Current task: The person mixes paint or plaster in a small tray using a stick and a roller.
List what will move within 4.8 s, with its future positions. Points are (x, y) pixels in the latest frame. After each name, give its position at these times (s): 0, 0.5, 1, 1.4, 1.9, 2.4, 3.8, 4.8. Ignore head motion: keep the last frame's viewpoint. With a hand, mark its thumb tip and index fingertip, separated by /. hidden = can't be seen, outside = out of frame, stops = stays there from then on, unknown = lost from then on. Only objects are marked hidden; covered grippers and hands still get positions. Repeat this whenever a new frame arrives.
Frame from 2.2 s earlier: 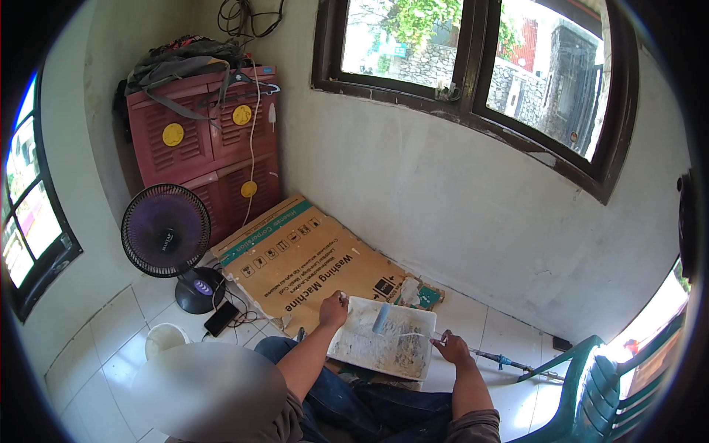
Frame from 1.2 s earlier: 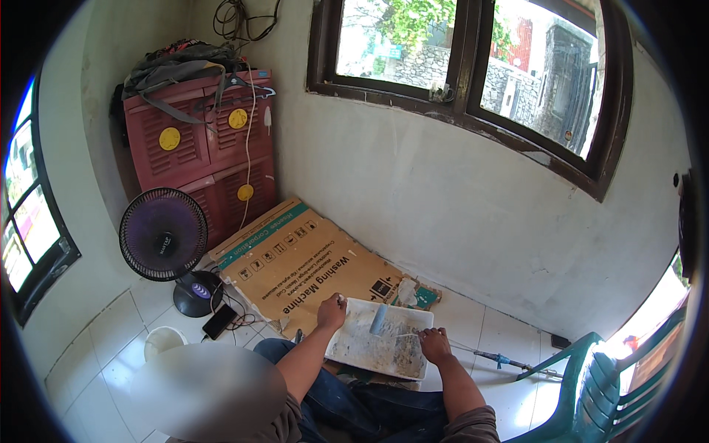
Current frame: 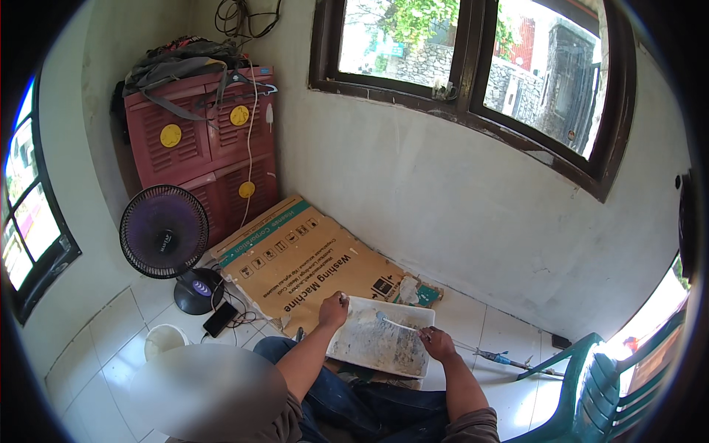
small paint-covered brush: (343, 298) (344, 298) (343, 297) (343, 296) (344, 294) (348, 295) (354, 297) (359, 294)
left hand: (348, 298)/(344, 298) (349, 298)/(345, 299) (348, 297)/(344, 296) (346, 296)/(343, 293) (348, 294)/(344, 291) (352, 296)/(349, 291) (358, 297)/(355, 292) (361, 295)/(360, 293)
right hand: (421, 333)/(423, 332) (419, 336)/(423, 334) (417, 336)/(420, 334) (416, 333)/(420, 333) (421, 328)/(425, 327) (419, 326)/(422, 327) (379, 337)/(386, 342) (369, 330)/(381, 338)

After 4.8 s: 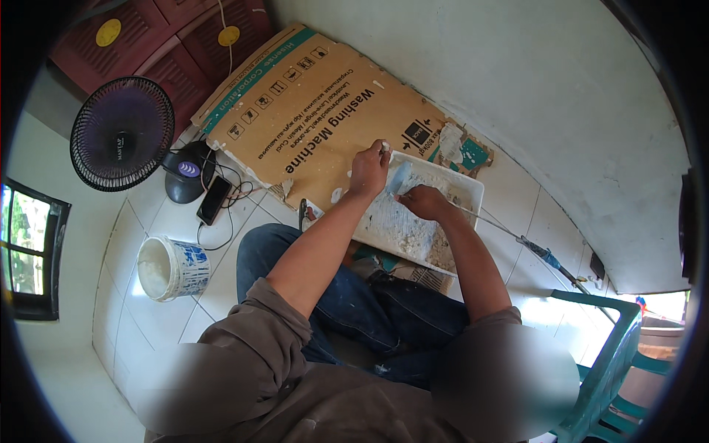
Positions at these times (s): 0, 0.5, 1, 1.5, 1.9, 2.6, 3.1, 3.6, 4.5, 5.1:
blue long-handled paint roller: (398, 179) (406, 178) (400, 171) (394, 168) (396, 170) (399, 206) (413, 222) (425, 211) (421, 210) (457, 246)
small paint-covered brush: (384, 148) (378, 142) (379, 142) (382, 144) (384, 145) (393, 150) (400, 151) (383, 144) (386, 156) (401, 169)
left hand: (388, 150)/(386, 146) (382, 145)/(379, 142) (384, 145)/(381, 142) (385, 147)/(384, 145) (387, 146)/(384, 145) (395, 152)/(392, 147) (397, 148)/(398, 144) (388, 146)/(386, 140) (387, 155)/(381, 152) (405, 171)/(401, 166)
right hand: (397, 197)/(412, 207) (403, 194)/(418, 208) (395, 187)/(414, 200) (390, 183)/(410, 195) (388, 186)/(403, 199) (414, 209)/(433, 222) (433, 199)/(438, 216) (450, 190)/(453, 200) (486, 241)/(489, 234) (512, 259)/(516, 256)

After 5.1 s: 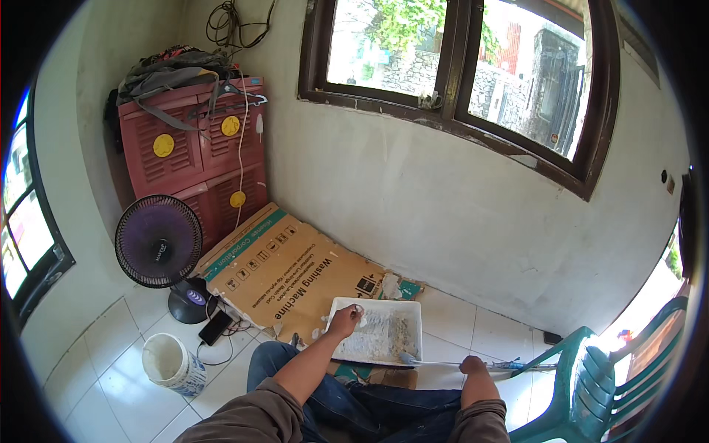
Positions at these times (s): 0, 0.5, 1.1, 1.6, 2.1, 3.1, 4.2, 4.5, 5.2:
small paint-covered brush: (359, 313) (352, 315) (352, 313) (358, 312) (354, 317) (376, 332) (387, 337) (408, 332) (373, 311)
left hand: (361, 314)/(358, 312) (357, 314)/(353, 311) (355, 314)/(353, 312) (362, 309)/(357, 309) (355, 311)/(350, 313) (378, 337)/(372, 332) (360, 312)/(357, 305) (348, 327)/(342, 322) (335, 336)/(330, 335)
right hand: (462, 366)/(466, 363) (461, 366)/(465, 362) (465, 365)/(471, 363) (469, 353)/(471, 351) (448, 338)/(447, 337) (378, 332)/(379, 329) (383, 335)/(382, 336) (404, 331)/(404, 330) (376, 300)/(373, 301)

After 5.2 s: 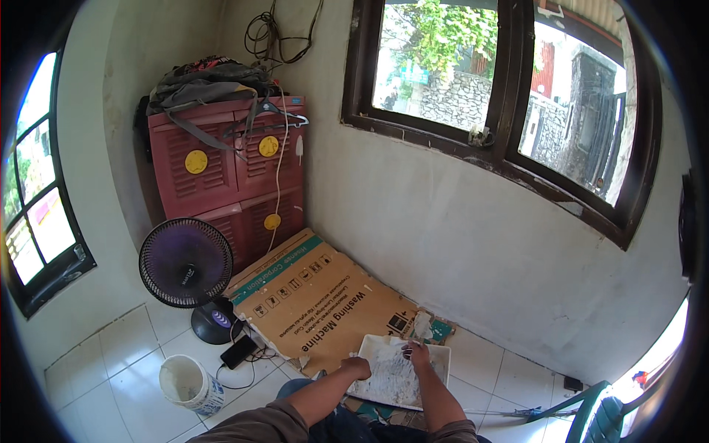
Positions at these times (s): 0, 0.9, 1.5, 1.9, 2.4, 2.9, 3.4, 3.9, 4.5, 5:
small paint-covered brush: (405, 350) (417, 355) (447, 360) (408, 364) (431, 362) (416, 363) (443, 357) (401, 361) (444, 358) (438, 354)
left hand: (364, 372)/(359, 370) (344, 358)/(330, 356) (352, 373)/(338, 369) (352, 374)/(336, 369) (350, 373)/(335, 367) (350, 374)/(337, 368) (352, 371)/(339, 367) (348, 373)/(340, 370) stops
right hand: (410, 340)/(407, 340) (413, 354)/(413, 352) (444, 360)/(446, 360) (409, 368)/(407, 360) (434, 367)/(434, 361) (416, 364)/(417, 359) (445, 357)/(448, 355) (404, 362)/(407, 357) (447, 353)/(450, 354) (433, 352)/(436, 353)

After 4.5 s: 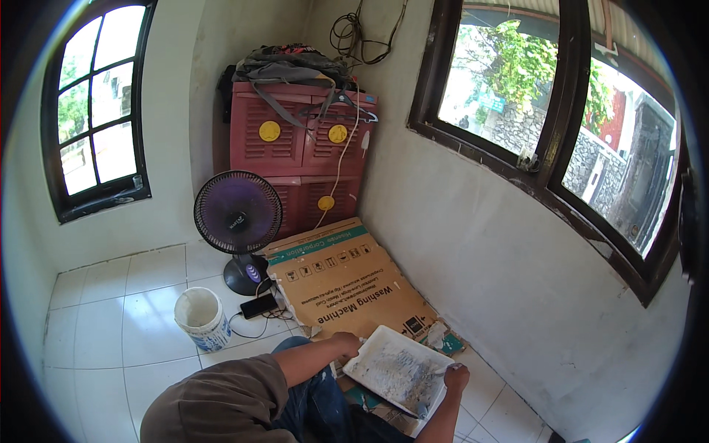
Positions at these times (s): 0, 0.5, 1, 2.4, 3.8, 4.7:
small paint-covered brush: (445, 370) (441, 364) (442, 367) (408, 361) (401, 378) (438, 376)
right hand: (450, 366)/(452, 367) (437, 360)/(439, 363) (439, 362)/(441, 365) (406, 359)/(409, 359) (402, 376)/(400, 378) (438, 374)/(440, 373)

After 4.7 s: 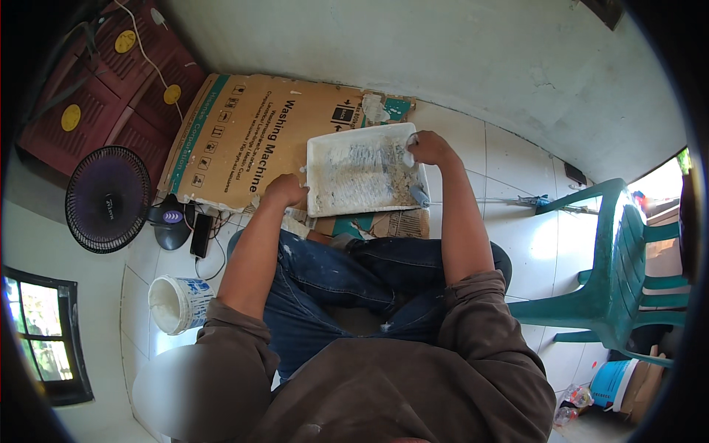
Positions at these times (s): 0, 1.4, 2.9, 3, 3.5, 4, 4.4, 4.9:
small paint-covered brush: (410, 151) (337, 184) (373, 163) (395, 155) (364, 173) (353, 168) (388, 135) (398, 151)
right hand: (407, 149)/(410, 146) (333, 185)/(336, 182) (369, 165)/(377, 161) (387, 155)/(397, 151) (358, 170)/(366, 169) (353, 163)/(358, 161) (376, 137)/(378, 137) (397, 152)/(392, 150)

